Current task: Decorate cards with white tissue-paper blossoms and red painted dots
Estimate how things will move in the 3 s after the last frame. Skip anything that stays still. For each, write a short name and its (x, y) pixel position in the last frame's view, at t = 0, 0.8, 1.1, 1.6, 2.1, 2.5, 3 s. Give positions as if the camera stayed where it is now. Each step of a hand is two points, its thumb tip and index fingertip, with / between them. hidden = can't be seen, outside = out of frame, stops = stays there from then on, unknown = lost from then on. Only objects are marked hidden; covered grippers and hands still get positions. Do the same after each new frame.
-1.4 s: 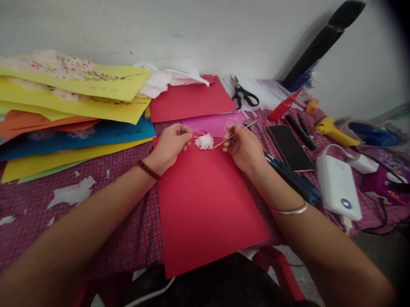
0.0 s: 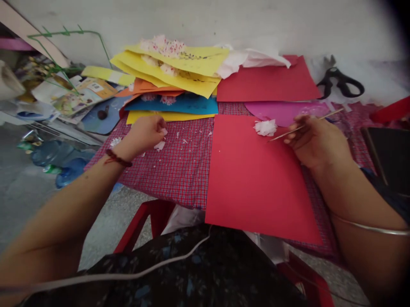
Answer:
thin flat wooden stick: (306, 125) (314, 117) (308, 119) (307, 119) (313, 120) stops
small white tissue piece: (164, 132) (259, 114) (254, 119) (252, 123) (262, 132) (261, 136) (258, 136)
left hand: (164, 134)/(165, 132) (260, 113)/(257, 111) (254, 117)/(254, 116) (257, 119)/(254, 118) (266, 133)/(259, 131) (266, 134)/(259, 132) (261, 137)/(256, 134)
right hand: (299, 123)/(298, 120) (312, 107)/(307, 114) (307, 109)/(301, 116) (312, 104)/(301, 115) (325, 103)/(309, 115) (318, 103)/(305, 116) (321, 104)/(305, 117)

